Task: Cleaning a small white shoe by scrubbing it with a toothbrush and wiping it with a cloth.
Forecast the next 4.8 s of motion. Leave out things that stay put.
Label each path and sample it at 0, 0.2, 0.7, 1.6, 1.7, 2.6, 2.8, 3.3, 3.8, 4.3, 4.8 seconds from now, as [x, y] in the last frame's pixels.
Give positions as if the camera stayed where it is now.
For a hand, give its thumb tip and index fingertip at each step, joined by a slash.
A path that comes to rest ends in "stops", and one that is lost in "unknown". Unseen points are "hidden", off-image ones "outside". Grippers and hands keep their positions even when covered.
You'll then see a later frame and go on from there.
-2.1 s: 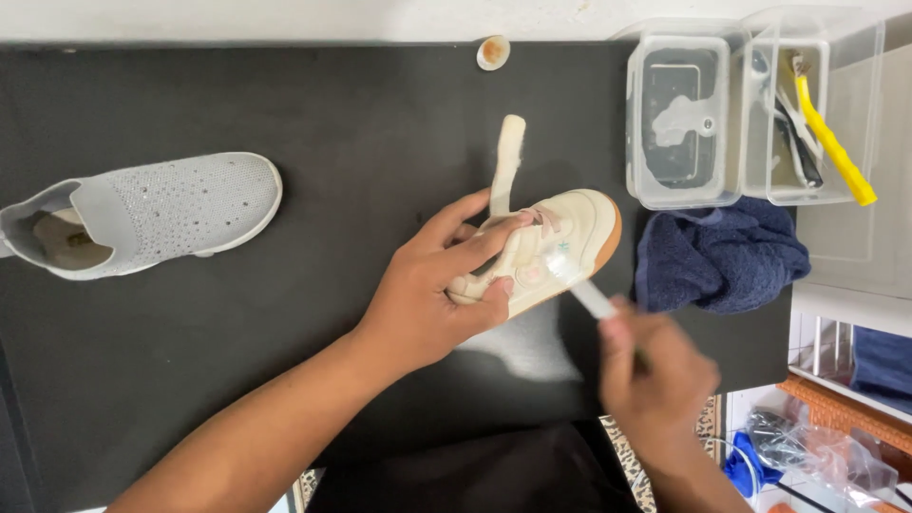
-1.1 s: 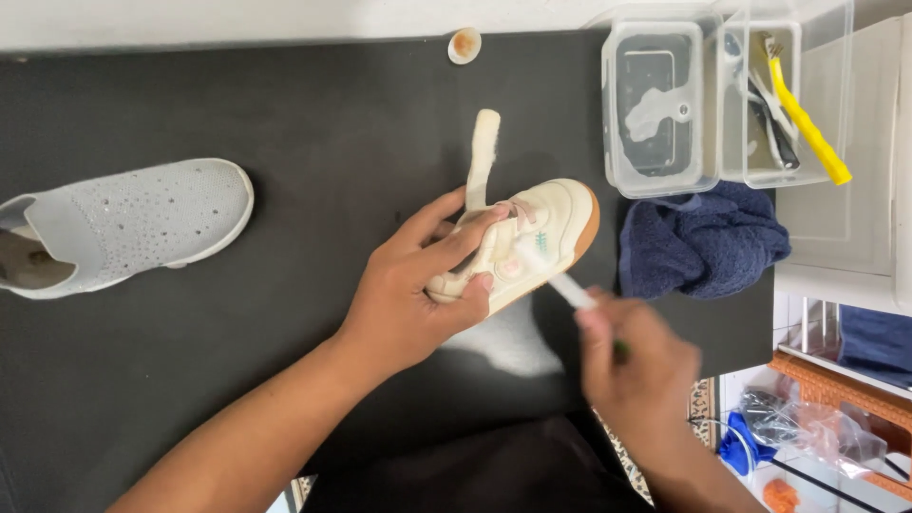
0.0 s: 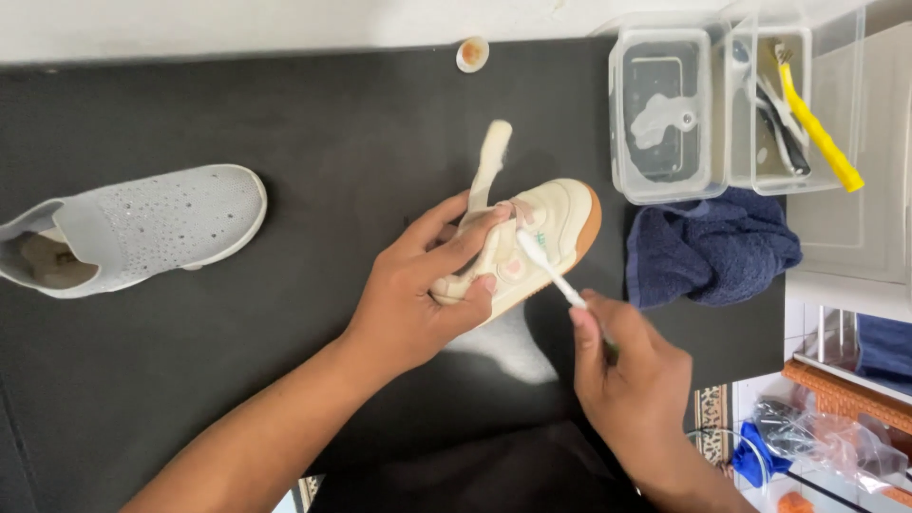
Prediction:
white and green toothbrush: [577, 301] [617, 283] [575, 321] [624, 299] [591, 321] [556, 284] [555, 298] [575, 331] [794, 248] [804, 171] [826, 220]
left hand: [485, 282]/[502, 218] [487, 286]/[505, 227] [484, 285]/[502, 224] [486, 280]/[498, 218] [488, 280]/[499, 217] [477, 266]/[500, 214] [469, 262]/[495, 212] [470, 260]/[496, 210] [475, 257]/[503, 211] [482, 266]/[500, 206] [490, 294]/[492, 241]
right hand: [579, 317]/[589, 306] [627, 297]/[634, 290] [581, 335]/[594, 331] [629, 311]/[640, 308] [594, 332]/[604, 332] [563, 295]/[574, 292] [561, 311]/[572, 305] [573, 341]/[592, 333] [790, 267]/[815, 283] [813, 183]/[820, 170] [826, 237]/[838, 225]

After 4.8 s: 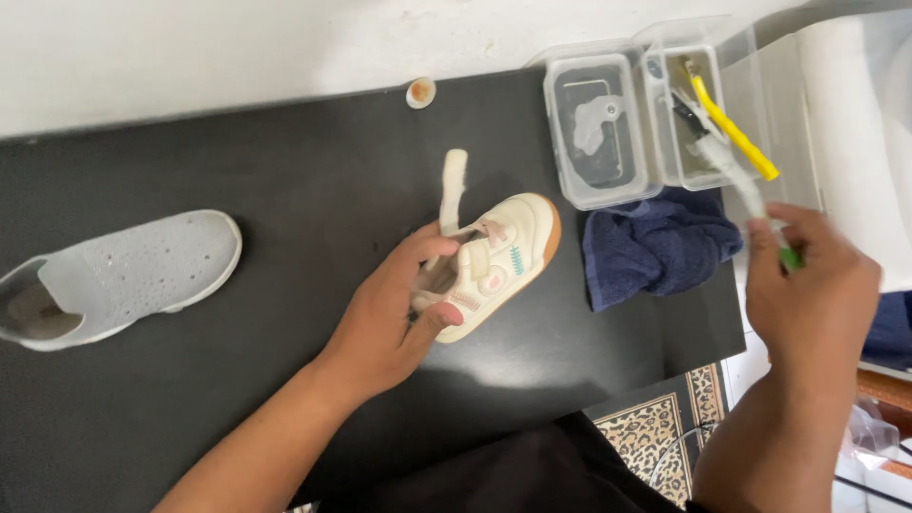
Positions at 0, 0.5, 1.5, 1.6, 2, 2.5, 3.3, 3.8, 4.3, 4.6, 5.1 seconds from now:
small white strap shoe: [489, 266] [496, 270] [464, 235] [463, 234] [467, 234] [472, 237] stops
white and green toothbrush: [757, 208] [655, 158] [667, 222] [659, 229] [679, 216] [537, 282] [504, 308] [522, 266] [536, 296] [507, 318] [497, 322]
left hand: [456, 303]/[455, 254] [477, 351]/[474, 250] [467, 316]/[423, 236] [466, 314]/[427, 235] [462, 308]/[438, 231] [465, 309]/[443, 226] [467, 308]/[443, 228] [464, 310]/[440, 221] [462, 308]/[437, 215] [463, 309]/[439, 222] [459, 309]/[442, 229]
right hand: [760, 223]/[768, 212] [660, 171]/[661, 146] [672, 239]/[674, 228] [665, 245]/[666, 238] [682, 233]/[687, 223] [537, 288]/[529, 270] [504, 316]/[500, 297] [523, 278]/[523, 263] [535, 307]/[534, 292] [509, 329]/[504, 319] [494, 332]/[497, 309]

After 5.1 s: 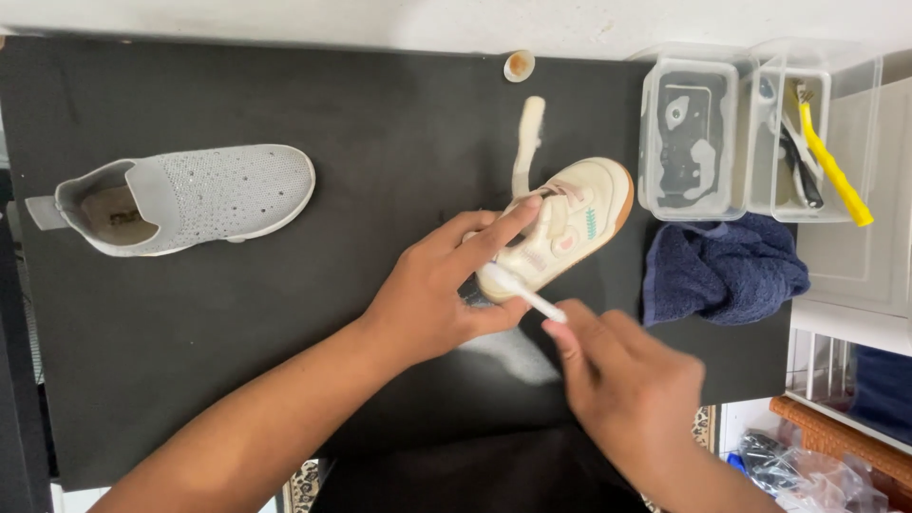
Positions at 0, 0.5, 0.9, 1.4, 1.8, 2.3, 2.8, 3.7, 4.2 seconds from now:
small white strap shoe: [554, 229] [553, 229] [552, 225] [553, 226] [550, 221] [543, 225] [527, 235] [539, 273] [538, 268]
white and green toothbrush: [559, 316] [572, 302] [591, 306] [579, 295] [586, 292] [597, 286] [593, 287] [631, 284] [610, 307]
left hand: [518, 296]/[529, 210] [528, 296]/[526, 203] [526, 297]/[524, 197] [526, 299]/[523, 192] [525, 295]/[511, 182] [526, 298]/[482, 200] [520, 296]/[477, 180] [532, 327]/[512, 223] [530, 316]/[507, 216]
right hand: [556, 326]/[560, 303] [570, 313]/[569, 304] [588, 316]/[588, 307] [580, 303]/[578, 296] [584, 300]/[580, 292] [593, 293]/[590, 289] [599, 288]/[575, 277] [649, 281]/[644, 281] [614, 318]/[610, 304]

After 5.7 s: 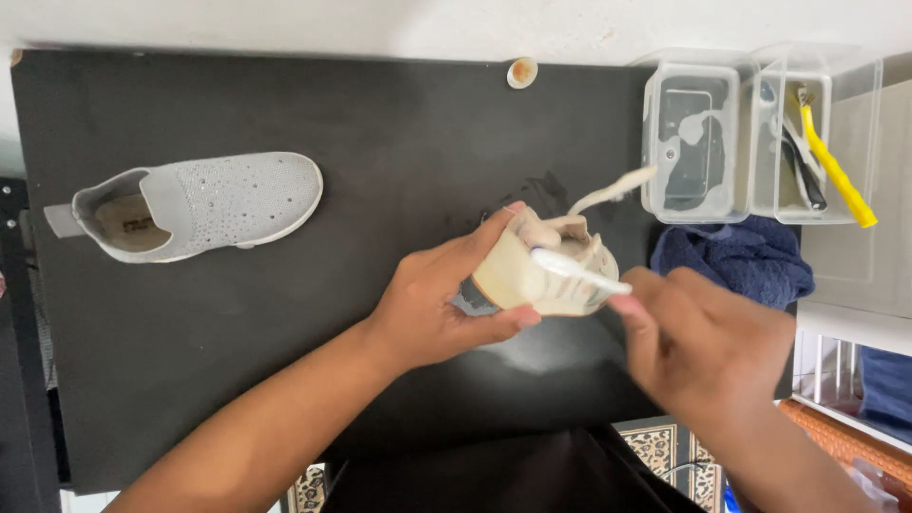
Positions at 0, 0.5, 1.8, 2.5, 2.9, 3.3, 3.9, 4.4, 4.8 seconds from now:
small white strap shoe: [546, 266] [547, 272] [550, 257] [553, 258] [558, 266] [555, 255] [550, 243] stops
white and green toothbrush: [623, 289] [615, 300] [621, 295] [633, 289] [617, 291] [597, 309] [632, 304] [643, 288] [637, 285]
left hand: [532, 314]/[508, 213] [536, 315]/[513, 220] [526, 299]/[502, 207] [529, 297]/[506, 206] [534, 312]/[514, 214] [529, 298]/[507, 204] [521, 278]/[503, 195] stops
right hand: [625, 300]/[628, 286] [614, 313]/[618, 291] [621, 301]/[616, 296] [638, 298]/[623, 303] [619, 297]/[616, 295] [596, 314]/[596, 300] [629, 306]/[627, 315] [650, 293]/[630, 302] [643, 290]/[628, 306]

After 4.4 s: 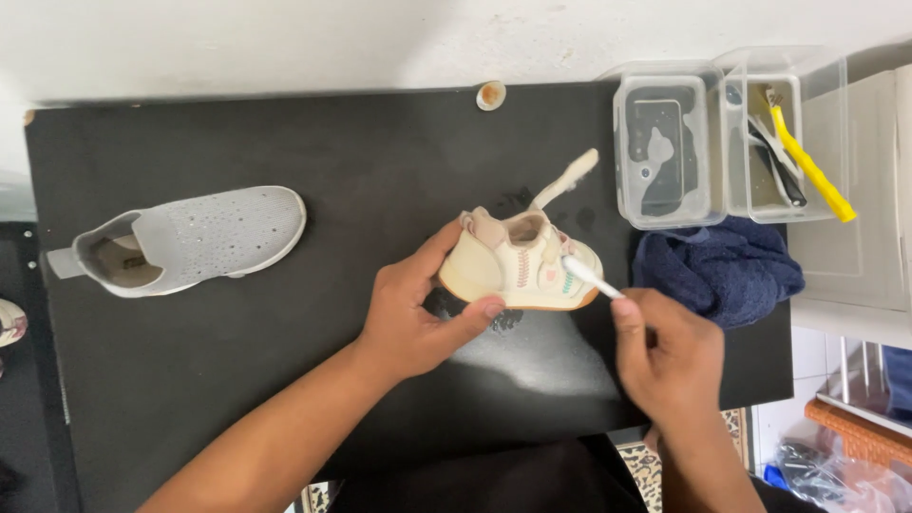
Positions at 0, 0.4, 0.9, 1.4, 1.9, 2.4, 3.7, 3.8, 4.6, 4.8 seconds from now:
white and green toothbrush: [617, 296] [610, 293] [583, 303] [546, 324] [575, 319] [615, 328] [599, 290] [590, 284] [597, 276] [576, 293]
left hand: [497, 304]/[469, 222] [493, 300]/[472, 219] [498, 310]/[471, 225] [495, 309]/[474, 224] [492, 301]/[465, 218] [487, 294]/[464, 222] [478, 281]/[461, 212] [474, 276]/[459, 209] [488, 291]/[478, 217] [491, 294]/[476, 214]
right hand: [623, 300]/[606, 311] [614, 298]/[606, 315] [588, 312]/[582, 317] [549, 330]/[556, 328] [577, 324]/[577, 335] [627, 336]/[608, 335] [598, 299]/[598, 320] [589, 291]/[599, 325] [600, 284]/[597, 308] [578, 305]/[583, 326]

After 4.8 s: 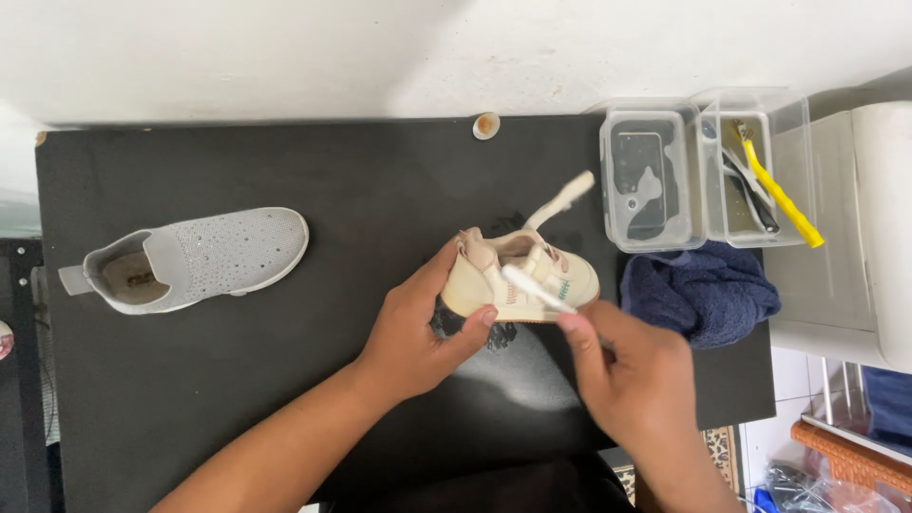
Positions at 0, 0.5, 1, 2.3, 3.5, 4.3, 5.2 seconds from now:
small white strap shoe: [517, 278] [516, 278] [509, 270] [513, 271] [514, 288] [494, 280] [498, 260]
white and green toothbrush: [570, 311] [557, 312] [621, 323] [790, 250] [764, 213] stops
dark blue cloth: [700, 292] [700, 292] [700, 292] [700, 292] [594, 319] [552, 303] [530, 311]
left hand: [489, 311]/[475, 235] [489, 310]/[475, 234] [477, 296]/[464, 228] [475, 300]/[447, 230] [488, 307]/[472, 227] [483, 307]/[475, 235] [481, 313]/[477, 239]
right hand: [572, 322]/[576, 343] [547, 321]/[557, 325] [619, 326]/[620, 339] [789, 264]/[794, 240] [597, 326]/[597, 297] [559, 326]/[529, 292] [537, 362]/[492, 307]

